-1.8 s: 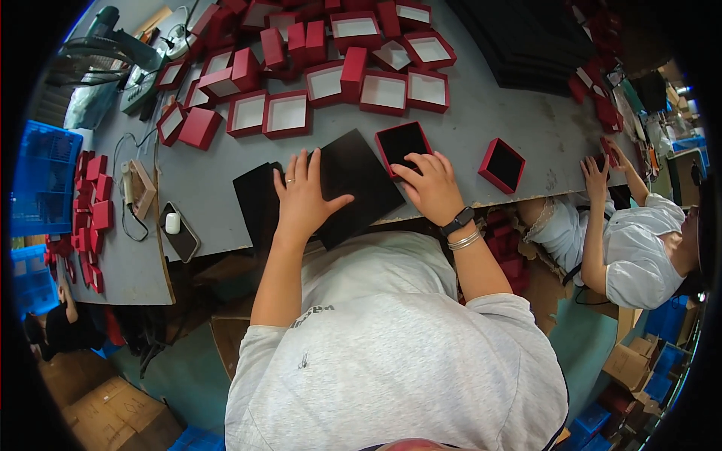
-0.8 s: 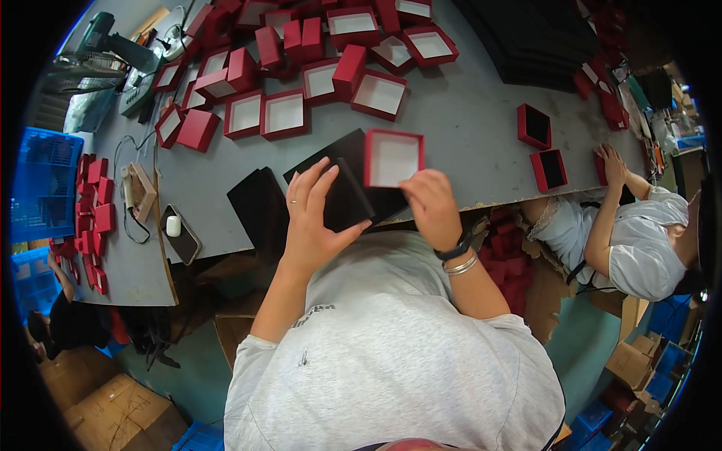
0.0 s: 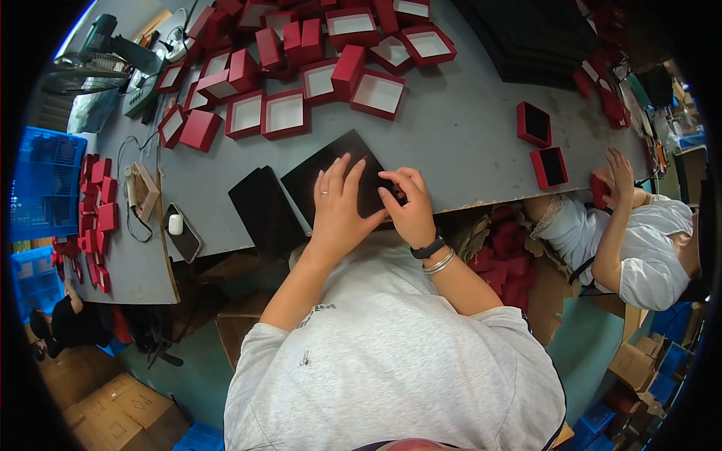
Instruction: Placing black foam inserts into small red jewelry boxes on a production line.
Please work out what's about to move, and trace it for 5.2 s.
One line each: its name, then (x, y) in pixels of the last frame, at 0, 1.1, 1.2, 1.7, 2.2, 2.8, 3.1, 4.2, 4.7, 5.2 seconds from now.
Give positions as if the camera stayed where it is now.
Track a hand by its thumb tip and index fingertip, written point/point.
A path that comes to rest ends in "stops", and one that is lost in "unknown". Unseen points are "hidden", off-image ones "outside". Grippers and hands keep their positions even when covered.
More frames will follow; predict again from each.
small red box: (375, 189) (358, 189) (359, 188) (361, 188) (363, 185) (361, 184) (401, 168) (504, 120) stops
black foam insert: (369, 186) (358, 189) (359, 188) (361, 188) (363, 185) (361, 183) (402, 167) (505, 118) stops
black foam sheet: (327, 175) (327, 175) (327, 175) (327, 175) (327, 175) (327, 175) (327, 175) (323, 189) (335, 188) (328, 214)
left hand: (383, 211)/(362, 162) (364, 220)/(344, 184) (365, 221)/(344, 186) (367, 219)/(353, 184) (377, 213)/(378, 180) (367, 217)/(359, 215) (361, 224)/(356, 210) (299, 225)/(259, 193) (339, 202)/(325, 159) (321, 198)/(305, 167)
right hand: (381, 192)/(381, 174) (368, 191)/(364, 164) (367, 190)/(363, 166) (386, 203)/(388, 191) (388, 210)/(386, 198) (389, 211)/(380, 204) (427, 194)/(423, 187) (360, 198)/(376, 163) (363, 179)/(369, 154) (352, 201)/(345, 184)

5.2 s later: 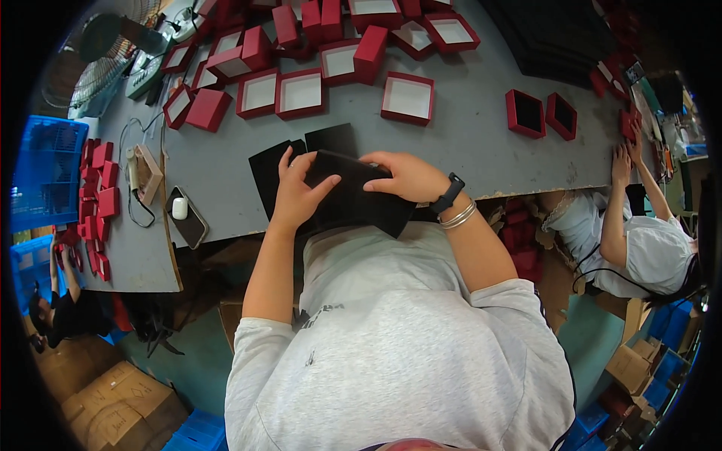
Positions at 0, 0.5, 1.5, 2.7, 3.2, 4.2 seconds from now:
small red box: (407, 98) (407, 98) (395, 111) (385, 162) (384, 157) (387, 156)
black foam insert: (387, 206) (418, 91) (390, 107) (385, 160) (383, 157) (386, 154)
black foam insert: (336, 182) (332, 169) (334, 172) (331, 163) stops
left hand: (338, 181)/(323, 149) (330, 169)/(313, 146) (333, 170)/(310, 149) (317, 164)/(316, 142) (305, 165)/(305, 146) (308, 165)/(309, 147)
right hand: (371, 186)/(363, 168) (424, 78)/(434, 64) (399, 105)/(404, 82) (379, 196)/(370, 157) (386, 198)/(386, 162) (398, 185)/(373, 178)

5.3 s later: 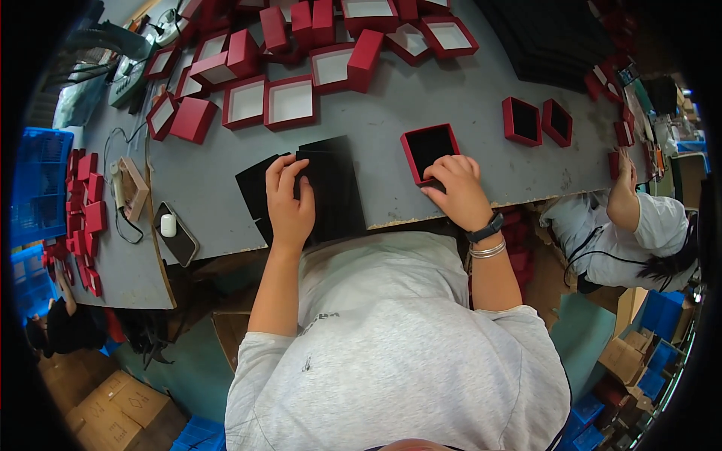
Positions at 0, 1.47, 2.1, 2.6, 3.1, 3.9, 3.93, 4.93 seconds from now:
small red box: (431, 153) (507, 87) stops
small red box: hidden (385, 130) (392, 142) (393, 167) (390, 171) (391, 173) (392, 172) (503, 127)
black foam insert: (430, 150) (509, 86) stops
black foam insert: (325, 176) (305, 162) (393, 130) (393, 163) (390, 169) (392, 172) (393, 171) (504, 126)
left hand: (302, 179)/(305, 161) (283, 176)/(274, 163) (376, 168)/(372, 98) (391, 196)/(372, 142) (393, 201)/(388, 154) (383, 209)/(374, 165) (384, 208)/(375, 164) (284, 130)/(283, 116)
right hand: (427, 189)/(429, 177) (389, 169)/(402, 143) (403, 134)/(420, 114) (401, 181)/(421, 149) (405, 216)/(409, 179) (410, 204)/(411, 161) (409, 204)/(410, 160) (449, 164)/(453, 143)

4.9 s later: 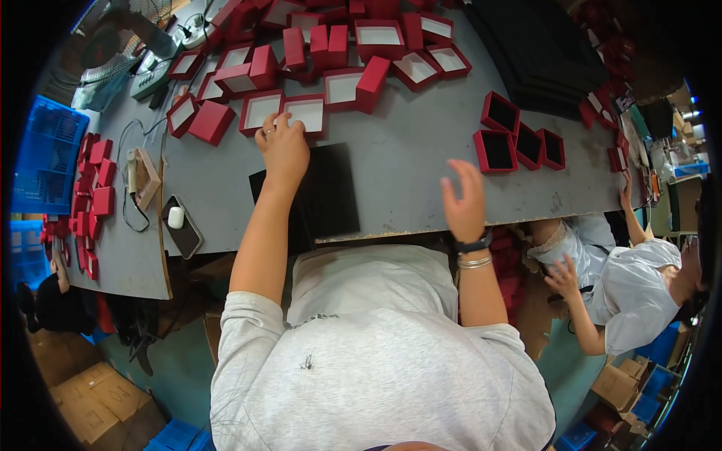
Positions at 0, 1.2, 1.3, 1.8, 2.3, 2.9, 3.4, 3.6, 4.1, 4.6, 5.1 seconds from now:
small red box: (303, 116) (330, 194) (361, 205) (357, 231) (367, 221) (379, 209) (375, 204) (376, 202) (382, 197) (405, 197) (439, 170)
black foam sheet: (331, 191) (400, 170) (434, 167) (400, 215) (425, 231) (413, 241) (407, 242) (407, 241) (411, 238) (418, 241) (452, 224)
black foam insert: hidden hidden hidden hidden (382, 205) (382, 206) (377, 202) (378, 200) (384, 195) (406, 195) (440, 168)
left hand: (298, 140)/(297, 128) (328, 229)/(335, 220) (345, 234)/(356, 225) (357, 236)/(352, 202) (382, 240)/(390, 196) (381, 238)/(363, 191) (375, 240)/(372, 210) (369, 240)/(372, 225) (365, 235)/(372, 221) (276, 215)/(270, 201) (282, 215)/(276, 201)
right hand: (444, 183)/(450, 164) (411, 186)/(421, 168) (451, 181)/(458, 166) (419, 208)/(419, 198) (426, 215)/(426, 204) (412, 245)/(393, 208) (415, 249)/(394, 216) (413, 245)/(395, 218) (417, 241)/(398, 212) (418, 243)/(394, 199) (456, 222)/(452, 168)

